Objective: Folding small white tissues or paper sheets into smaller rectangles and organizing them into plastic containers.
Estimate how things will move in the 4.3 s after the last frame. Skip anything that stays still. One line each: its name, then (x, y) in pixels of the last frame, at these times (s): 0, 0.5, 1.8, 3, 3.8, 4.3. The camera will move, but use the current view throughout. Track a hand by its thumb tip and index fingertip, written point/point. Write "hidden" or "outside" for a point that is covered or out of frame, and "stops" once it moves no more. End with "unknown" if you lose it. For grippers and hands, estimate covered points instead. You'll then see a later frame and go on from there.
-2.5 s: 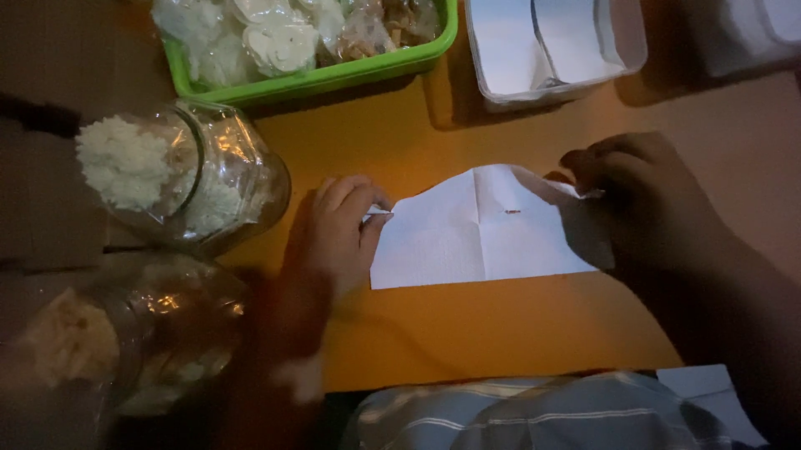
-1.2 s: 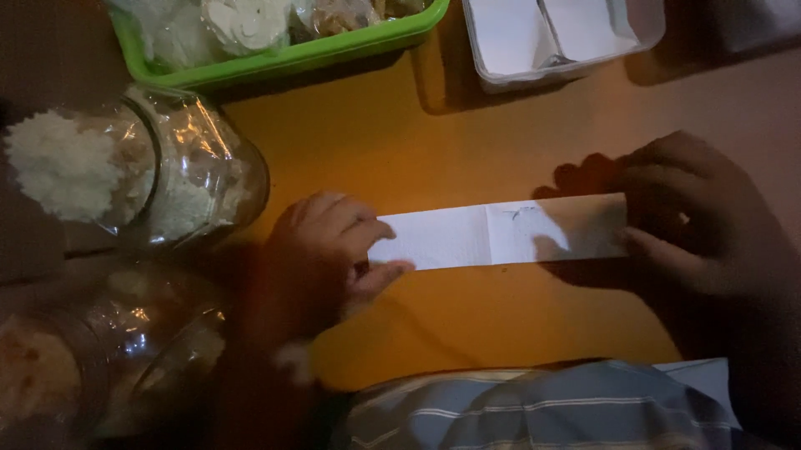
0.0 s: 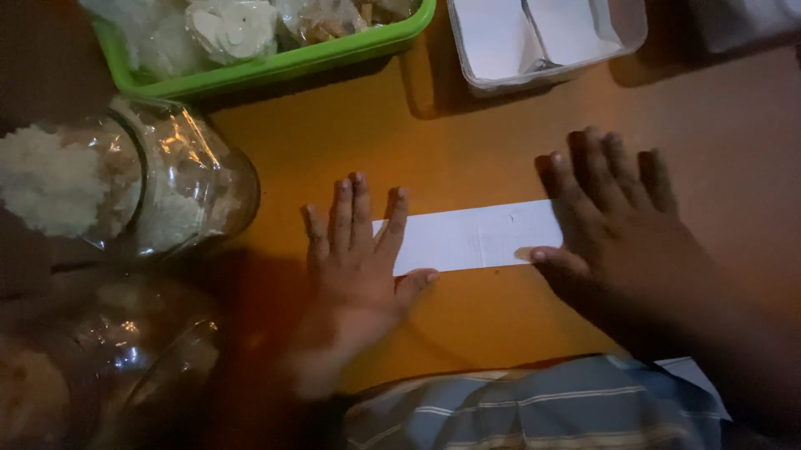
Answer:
white paper sheet: (479, 238) (480, 236) (478, 218) (440, 228) (478, 241) (499, 243)
left hand: (432, 270)/(399, 192) (390, 249)/(372, 203) (355, 241)/(379, 241) (347, 237)/(353, 237) (438, 264)/(438, 227) (438, 255)/(435, 225)
right hand: (530, 255)/(548, 153) (574, 260)/(571, 182) (573, 260)/(544, 195) (503, 269)/(489, 218) (495, 297)/(485, 261) (552, 244)/(567, 187)

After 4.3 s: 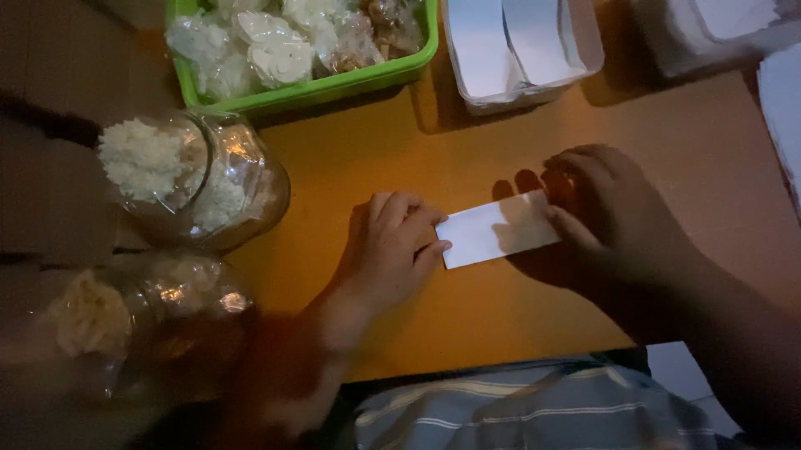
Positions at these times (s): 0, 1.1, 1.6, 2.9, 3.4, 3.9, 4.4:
white paper sheet: (496, 230) (485, 259) (488, 279) (519, 224) (503, 105) (484, 8) (481, 32)
left hand: (444, 245)/(441, 218) (452, 231)/(439, 212) (452, 228)/(447, 225) (490, 264)/(481, 264) (500, 129)/(488, 153) (494, 20)/outside (475, 59)/outside
right hand: (540, 227)/(550, 179) (482, 239)/(472, 223) (480, 245)/(474, 227) (544, 159)/(542, 166) (574, 62)/(557, 51) (517, 6)/outside (503, 40)/(510, 12)

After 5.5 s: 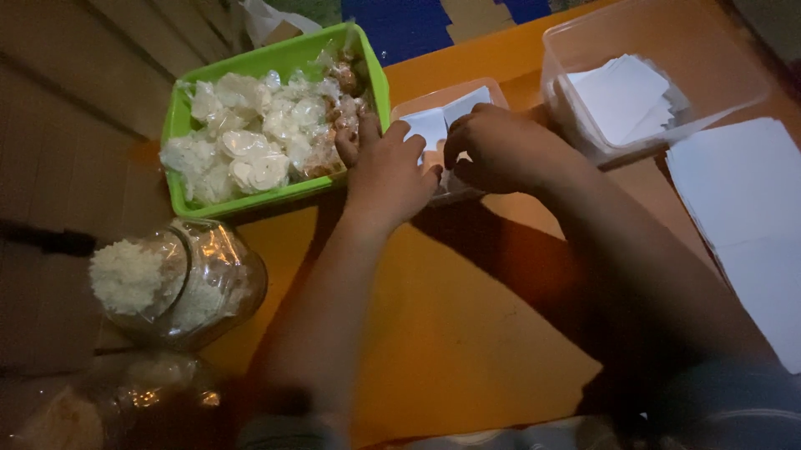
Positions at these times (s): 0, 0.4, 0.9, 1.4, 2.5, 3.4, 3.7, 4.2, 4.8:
white paper sheet: (425, 135) (433, 141) (439, 173) stops
white paper sheet: (751, 238) (751, 238) (751, 238) (751, 238) outside (438, 345) stops
left hand: (433, 170)/(419, 153) (439, 170)/(428, 150) (567, 243)/(573, 235) (712, 253)/(727, 228) (685, 206)/(742, 207) (399, 388)/(398, 388) (420, 402)/(398, 395) (437, 375)/(411, 330) (404, 374)/(369, 315)
right hand: (455, 165)/(463, 166) (468, 167)/(455, 170) (637, 263)/(614, 234) (799, 325)/outside outside (509, 378)/(490, 345) (525, 369)/(491, 330) (462, 392)/(435, 326) (490, 373)/(490, 296)

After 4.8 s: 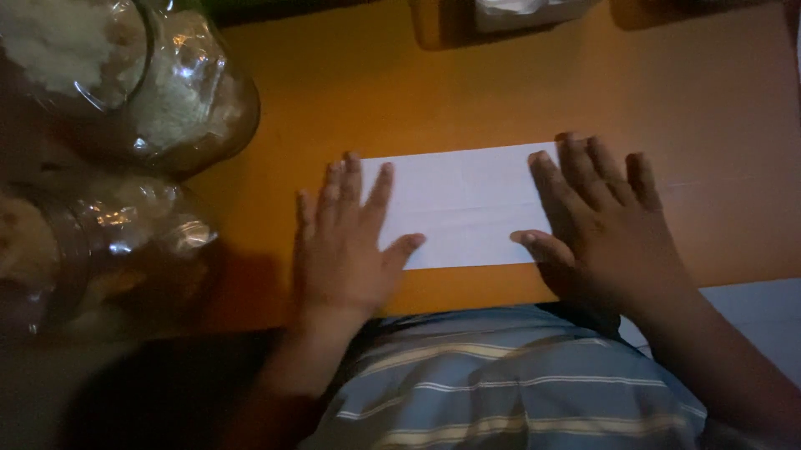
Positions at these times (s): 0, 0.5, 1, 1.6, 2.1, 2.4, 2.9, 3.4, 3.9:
white paper sheet: (466, 207) (466, 211) (464, 187) (473, 186) (476, 196) (475, 194) (470, 195) (469, 194) (466, 187)
left hand: (420, 236)/(387, 166) (370, 193)/(359, 156) (355, 156)/(357, 128) (372, 242)/(373, 244) (419, 247)/(403, 236) (472, 232)/(479, 170) (422, 229)/(388, 165) (378, 183)/(352, 164) (369, 170)/(359, 157)
right hand: (524, 241)/(541, 156) (592, 188)/(570, 129) (586, 128)/(585, 117) (619, 237)/(604, 202) (583, 246)/(580, 185) (480, 245)/(484, 161) (522, 231)/(541, 150) (618, 155)/(592, 112) (566, 139)/(579, 138)

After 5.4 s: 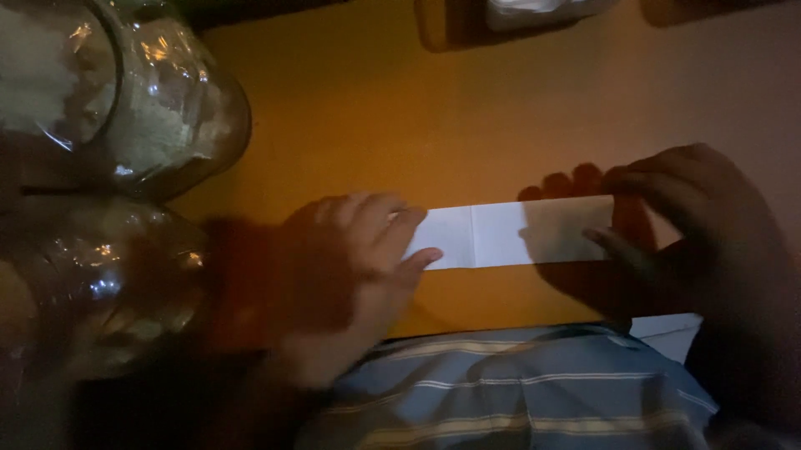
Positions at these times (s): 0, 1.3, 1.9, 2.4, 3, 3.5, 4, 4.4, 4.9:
white paper sheet: (476, 235) (475, 235) (481, 218) (488, 239) (489, 246) (576, 247) (563, 224) (558, 229) (554, 232)
left hand: (437, 261)/(422, 218) (380, 246)/(362, 210) (365, 226)/(373, 223) (383, 254)/(388, 260) (390, 258)/(395, 261) (567, 280)/(573, 268) (483, 226)/(487, 217) (481, 225)/(493, 218) (488, 216)/(484, 206)
right hand: (591, 242)/(601, 175) (595, 238)/(591, 182) (589, 214)/(577, 183) (599, 281)/(593, 229) (502, 305)/(488, 261) (507, 308)/(505, 278) (553, 301)/(554, 250) (628, 263)/(650, 219) (529, 300)/(537, 250)

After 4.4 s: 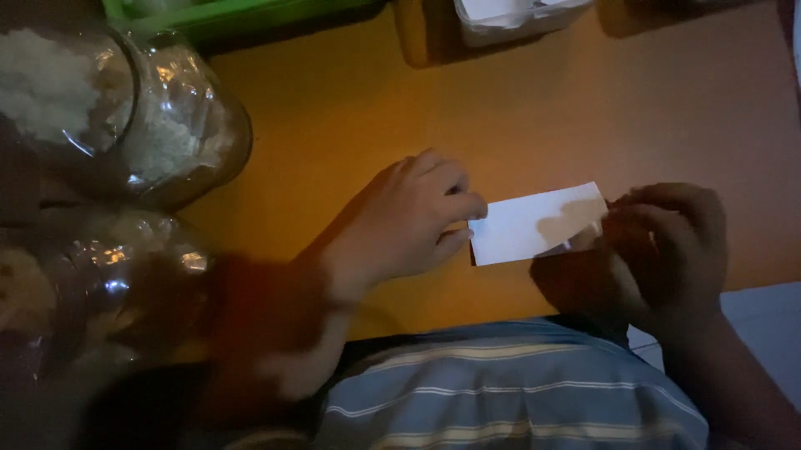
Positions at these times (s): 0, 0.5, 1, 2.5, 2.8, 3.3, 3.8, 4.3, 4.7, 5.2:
white paper sheet: (536, 224) (533, 226) (532, 224) (535, 233) (536, 234) (537, 234) (538, 238) (540, 234) (538, 233) (547, 236)
left hand: (464, 223)/(475, 216) (470, 214)/(466, 206) (472, 210)/(468, 204) (474, 210)/(464, 131) (476, 208)/(463, 131) (478, 210)/(464, 129) (476, 209)/(464, 131) (490, 241)/(516, 189) (485, 242)/(512, 189) (491, 271)/(489, 224)
right hand: (605, 253)/(620, 210) (516, 294)/(518, 245) (485, 304)/(476, 247) (481, 332)/(470, 266) (487, 334)/(476, 277) (484, 330)/(484, 268) (497, 345)/(481, 289) (513, 334)/(509, 256) (580, 329)/(598, 252) (603, 280)/(598, 201)

